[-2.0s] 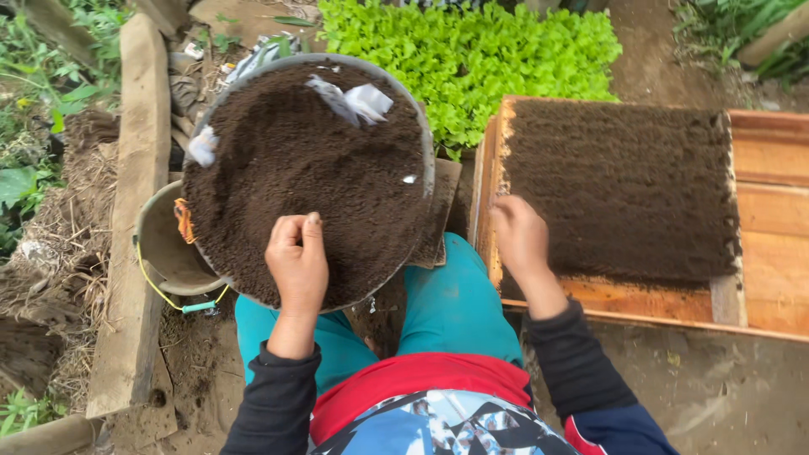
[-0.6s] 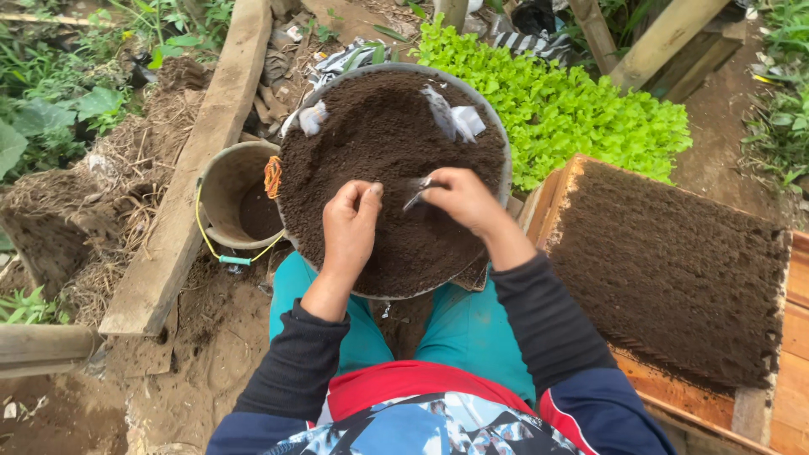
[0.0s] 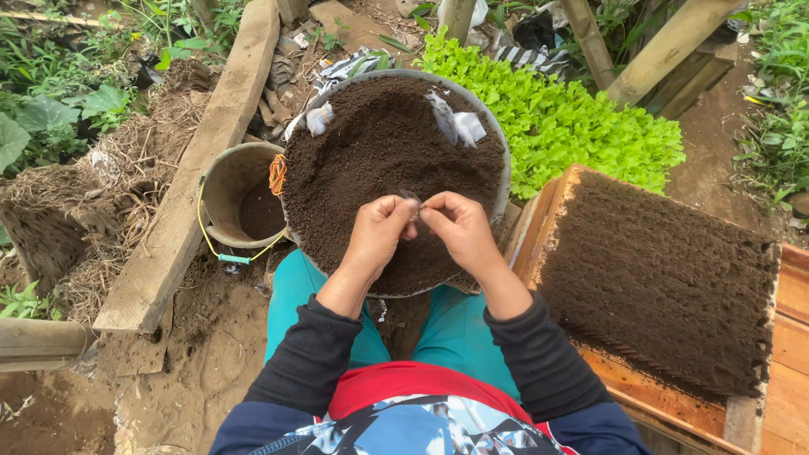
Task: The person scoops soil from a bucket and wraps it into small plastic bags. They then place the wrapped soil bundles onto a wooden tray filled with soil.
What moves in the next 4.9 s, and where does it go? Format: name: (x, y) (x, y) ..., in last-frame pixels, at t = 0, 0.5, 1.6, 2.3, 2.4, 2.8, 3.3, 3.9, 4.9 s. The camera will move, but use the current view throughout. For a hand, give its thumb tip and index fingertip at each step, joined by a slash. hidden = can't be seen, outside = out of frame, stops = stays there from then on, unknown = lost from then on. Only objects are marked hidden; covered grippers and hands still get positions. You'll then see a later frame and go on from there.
small clear plastic bag: (411, 202) (401, 206) (413, 200) (418, 201) (419, 204) (401, 210) (396, 206) (398, 209) (606, 343)
left hand: (413, 203)/(418, 213) (393, 199)/(401, 193) (406, 210)/(412, 206) (408, 211)/(427, 196) (408, 211)/(424, 194) (385, 172)/(404, 194) (356, 173)/(397, 189) (362, 175)/(400, 186) (402, 197)/(409, 216)
right hand: (424, 212)/(423, 205) (397, 231)/(396, 222) (434, 138)/(439, 134) (441, 220)/(428, 215) (433, 230)/(426, 224) (425, 219)/(432, 202) (425, 159)/(430, 154) (403, 151)/(418, 134) (602, 335)/(613, 339)

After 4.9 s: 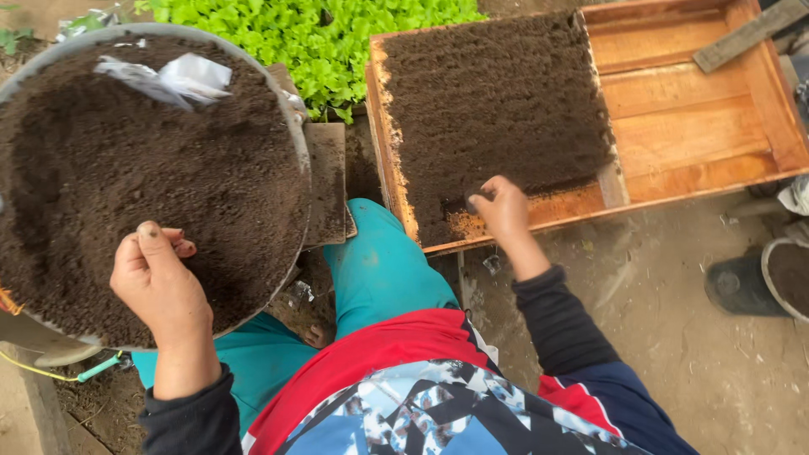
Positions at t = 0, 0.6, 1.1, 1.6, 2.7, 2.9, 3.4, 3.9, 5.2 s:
small clear plastic bag: hidden hidden (180, 76) (197, 117) (122, 235) (86, 244) (146, 247) (184, 211) (148, 229)
left hand: (142, 228)/(176, 239) (166, 227)/(191, 239) (129, 235)/(157, 246) (158, 202)/(177, 209) (117, 235)/(108, 219) (50, 249)/(28, 229) (115, 232)/(120, 223) (192, 226)/(187, 210) (81, 204)/(120, 212)
right hand: (470, 197)/(480, 194) (434, 199)/(439, 202) (199, 66)/(199, 68) (203, 94)/(208, 95) (161, 277)/(147, 275) (181, 276)/(141, 279) (148, 166)/(138, 144) (153, 159)/(134, 128) (172, 227)/(151, 202)

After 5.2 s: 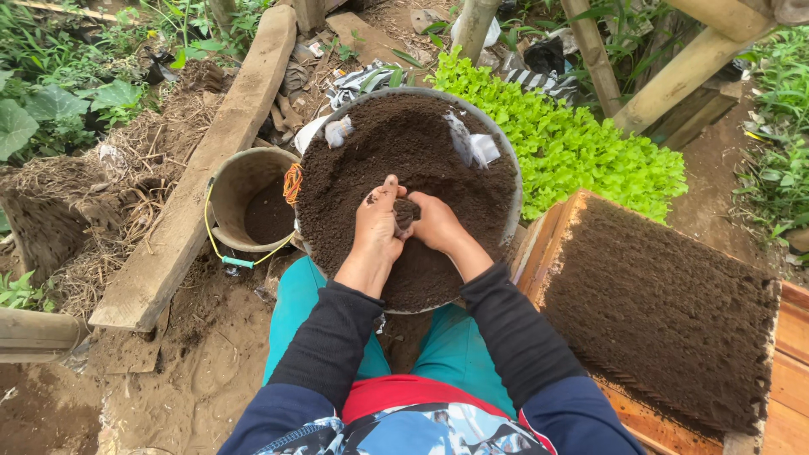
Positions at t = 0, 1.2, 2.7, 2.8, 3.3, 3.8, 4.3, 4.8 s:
small clear plastic bag: (404, 216) (600, 277) hidden hidden hidden hidden hidden hidden
small clear plastic bag: hidden hidden (485, 142) (477, 141) (474, 190) (452, 227) (427, 217) (401, 213)
left hand: (390, 178)/(400, 196) (407, 197)/(416, 215) (403, 214)/(405, 229) (402, 215)/(404, 230) (456, 212)/(453, 208) (443, 214)/(455, 230) (421, 210)/(429, 203) (399, 191)/(407, 188)
right hand: (403, 222)/(404, 200) (588, 282)/(607, 272) (505, 142)/(501, 139) (484, 144)/(481, 148) (499, 188)/(500, 189) (459, 237)/(459, 229) (457, 201)/(467, 192) (433, 172)/(438, 158)

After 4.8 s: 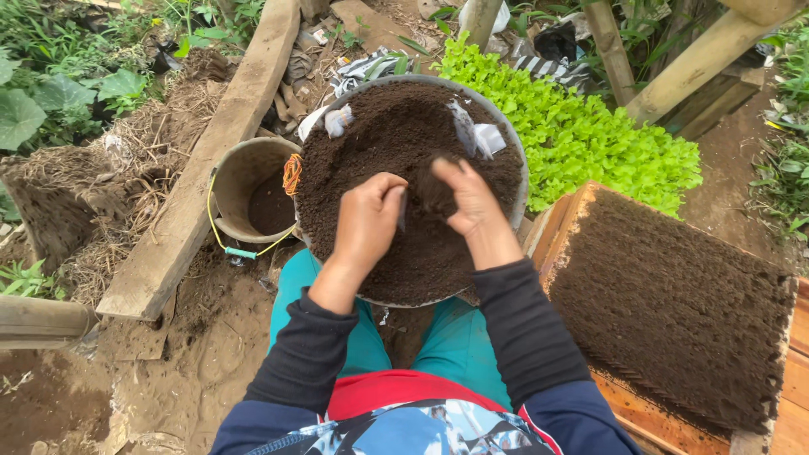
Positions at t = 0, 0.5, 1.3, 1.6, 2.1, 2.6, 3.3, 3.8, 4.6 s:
small clear plastic bag: (402, 210) (439, 210) (423, 217) (416, 215) (423, 216) (539, 231) (582, 365) hidden hidden
left hand: (400, 188)/(409, 185) (431, 222)/(442, 207) (405, 183)/(423, 204) (407, 172)/(417, 198) (385, 189)/(423, 197) (434, 186)/(459, 208) (421, 211)/(418, 225) (423, 204)/(426, 219) (439, 203)/(446, 206)
right hand: (437, 167)/(442, 152) (464, 172)/(474, 151) (452, 234)/(460, 222) (426, 212)/(431, 191) (440, 169)/(460, 152) (536, 243)/(552, 234) (575, 374)/(584, 389) (598, 276)/(599, 267) (509, 153)/(509, 160)

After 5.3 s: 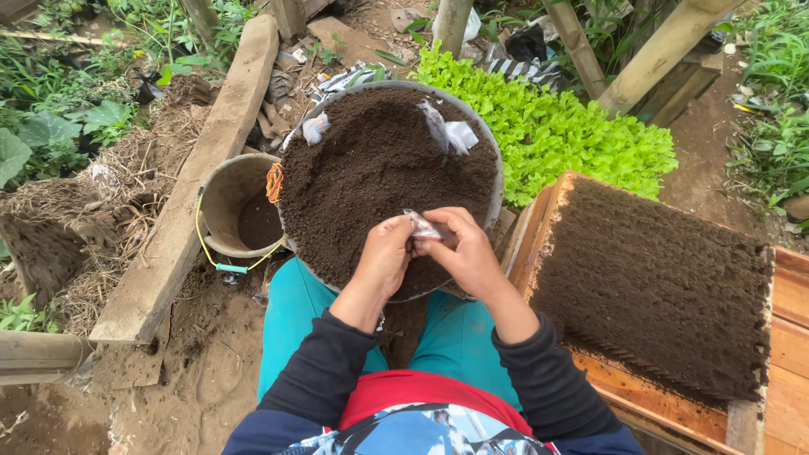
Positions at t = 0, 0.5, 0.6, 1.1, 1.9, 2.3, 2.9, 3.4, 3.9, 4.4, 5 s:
small clear plastic bag: (425, 227) (386, 210) (375, 211) (403, 206) (413, 214) (378, 214) (383, 216) (392, 208) (611, 270) (578, 340) (567, 339)
left hand: (419, 218)/(425, 224) (370, 197)/(374, 189) (360, 196)/(367, 184) (397, 213)/(404, 209) (409, 217)/(427, 212) (359, 177)/(375, 194) (345, 190)/(384, 197) (352, 186)/(385, 189) (385, 193)/(396, 210) (392, 210)/(391, 224) (395, 212)/(396, 230)
right hand: (424, 239)/(427, 219) (397, 234)/(397, 213) (405, 220)/(404, 199) (419, 151)/(423, 144) (426, 239)/(421, 232) (408, 194)/(406, 173) (406, 153)/(417, 140) (394, 189)/(417, 172) (599, 277)/(619, 269) (577, 347)/(584, 346) (565, 340)/(567, 346)

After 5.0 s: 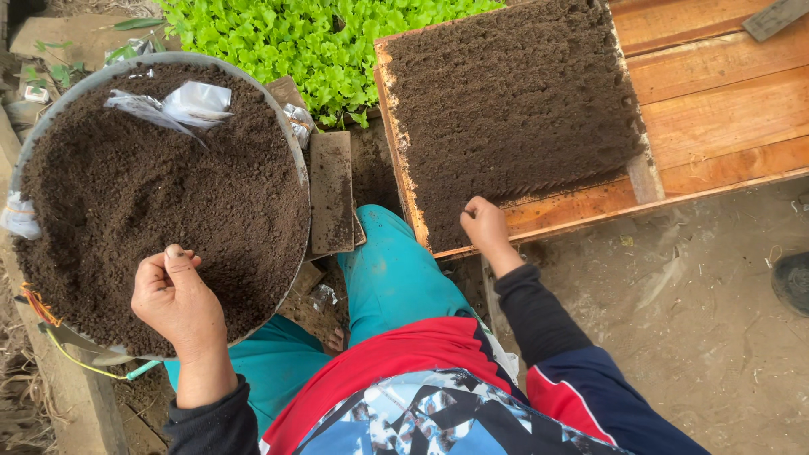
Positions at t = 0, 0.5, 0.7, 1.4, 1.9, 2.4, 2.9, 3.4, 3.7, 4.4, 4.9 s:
small clear plastic bag: hidden hidden hidden (173, 139) (218, 220) (211, 251) (92, 284) (156, 248) (190, 229) (188, 236) (150, 252)
left hand: (167, 250)/(189, 265) (164, 246)/(183, 258) (157, 248)/(177, 255) (164, 230)/(181, 219) (219, 221)/(226, 223) (214, 250)/(194, 226) (61, 290)/(44, 274) (142, 258)/(149, 244) (194, 245)/(199, 225) (176, 241)/(187, 219) (88, 239)/(129, 242)
right hand: (464, 214)/(469, 218) (464, 203)/(464, 188) (368, 139)/(366, 133) (181, 115)/(191, 122) (230, 177)/(231, 163) (219, 236)/(200, 236) (219, 237)/(200, 216) (118, 179)/(110, 156) (146, 182)/(129, 154) (222, 242)/(215, 237) (175, 247)/(161, 209)

